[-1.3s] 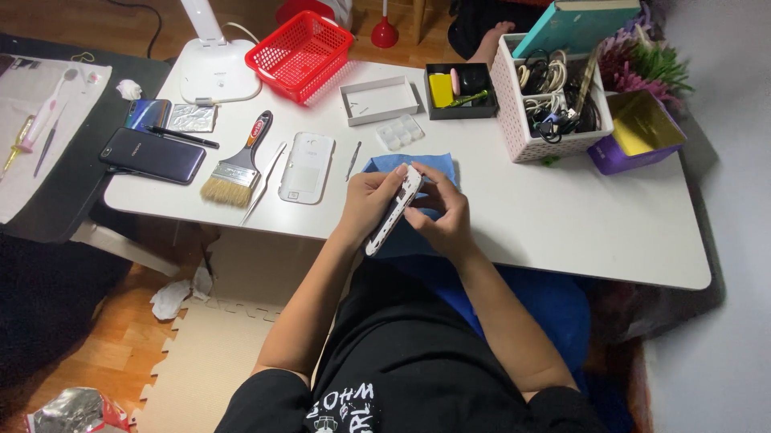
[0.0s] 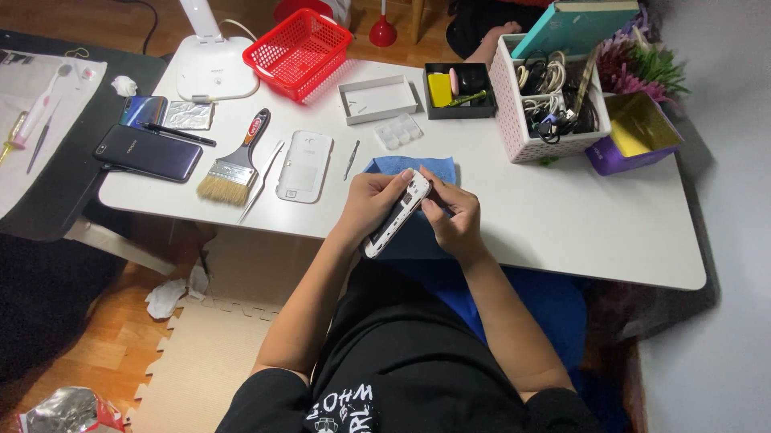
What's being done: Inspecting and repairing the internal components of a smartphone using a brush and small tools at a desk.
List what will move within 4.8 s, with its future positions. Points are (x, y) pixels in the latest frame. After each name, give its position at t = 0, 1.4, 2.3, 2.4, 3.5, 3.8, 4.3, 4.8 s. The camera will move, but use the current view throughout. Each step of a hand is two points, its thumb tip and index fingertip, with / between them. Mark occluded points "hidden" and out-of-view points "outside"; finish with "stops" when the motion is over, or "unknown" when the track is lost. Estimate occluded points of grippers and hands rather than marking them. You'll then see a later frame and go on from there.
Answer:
white smartphone: (399, 213) (400, 215) (403, 223) (402, 222) (392, 221) (388, 217) (382, 209) (376, 202)
left hand: (407, 174)/(411, 192) (408, 177)/(415, 187) (412, 188)/(417, 175) (409, 188)/(414, 175) (392, 180)/(390, 208) (392, 168)/(383, 212) (378, 162)/(375, 202) (365, 156)/(371, 191)
right hand: (426, 202)/(423, 171) (432, 197)/(427, 172) (439, 211)/(427, 184) (435, 214)/(425, 185) (408, 218)/(410, 185) (388, 240)/(395, 189) (375, 239)/(391, 178) (375, 247)/(381, 183)

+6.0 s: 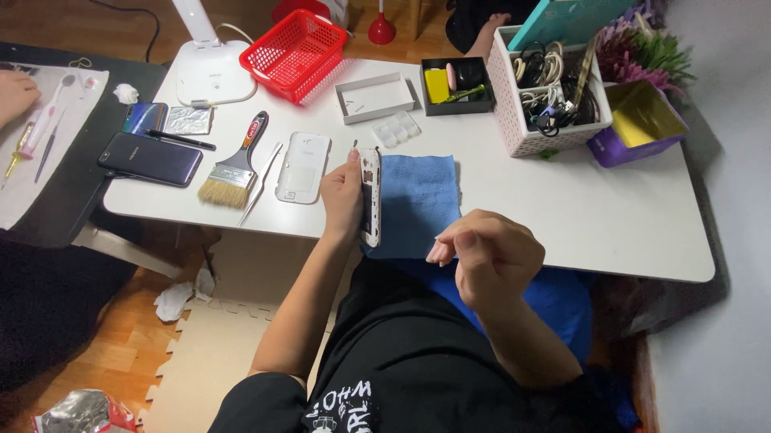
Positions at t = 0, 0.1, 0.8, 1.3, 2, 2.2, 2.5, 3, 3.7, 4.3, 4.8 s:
white smartphone: (370, 197) (371, 198) (377, 205) (393, 194) (398, 196) (399, 197) (401, 198) (399, 197) (402, 204) stops
left hand: (351, 155)/(362, 185) (353, 154)/(364, 186) (360, 158)/(370, 189) (385, 171)/(391, 147) (409, 225)/(397, 166) (408, 224)/(395, 169) (412, 223)/(398, 171) (420, 226)/(402, 167) (425, 228)/(400, 176) (434, 221)/(404, 181) (435, 206)/(407, 177)
right hand: (459, 229)/(440, 243) (462, 243)/(444, 254) (398, 181)/(393, 153) (388, 203)/(396, 162) (407, 204)/(406, 174) (409, 193)/(407, 171) (409, 190)/(409, 168) (399, 187)/(403, 163) (403, 186)/(398, 170) (405, 185)/(398, 171) (406, 173)/(398, 168)

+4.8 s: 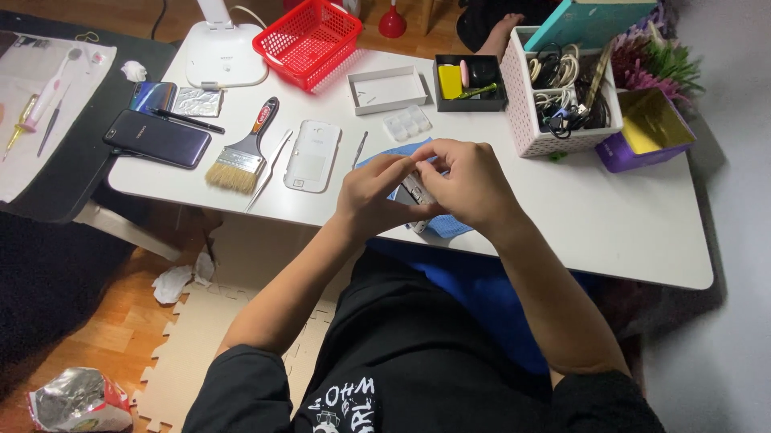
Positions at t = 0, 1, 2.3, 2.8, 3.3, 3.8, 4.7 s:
white smartphone: (417, 195) (411, 181) (379, 170) (380, 170) (384, 172) (380, 169) (397, 176)
black phone battery: hidden hidden (383, 177) (386, 175) (389, 177) (389, 174) (477, 153)
left hand: (448, 200)/(423, 170) (441, 157)/(386, 109) (338, 146)/(356, 132) (335, 149)/(349, 128) (342, 148)/(351, 123) (344, 146)/(350, 124) (397, 159)/(369, 124)
right hand: (422, 166)/(413, 160) (444, 125)/(424, 105) (418, 207)/(411, 196) (407, 194)/(398, 189) (405, 206)/(393, 193) (407, 203)/(399, 189) (499, 139)/(488, 130)

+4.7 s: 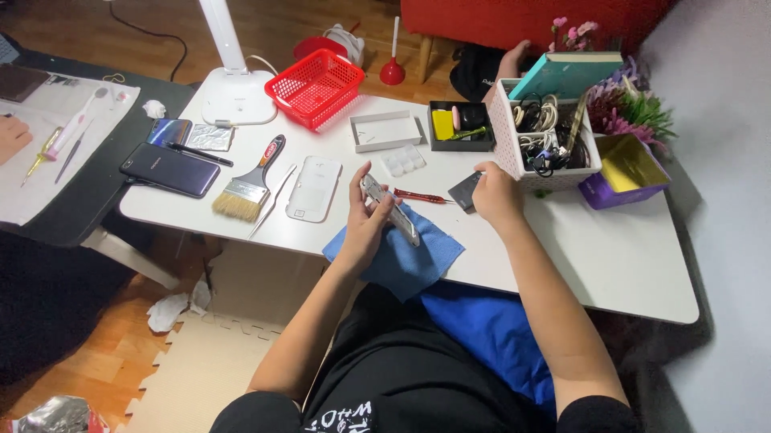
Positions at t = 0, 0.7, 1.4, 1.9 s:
left hand: (390, 195)/(365, 163) (371, 180)/(367, 162) (374, 194)/(368, 169) (374, 195)/(366, 168)
right hand: (486, 179)/(476, 171) (402, 212)/(393, 191) (404, 225)/(400, 203) (404, 226)/(401, 204)

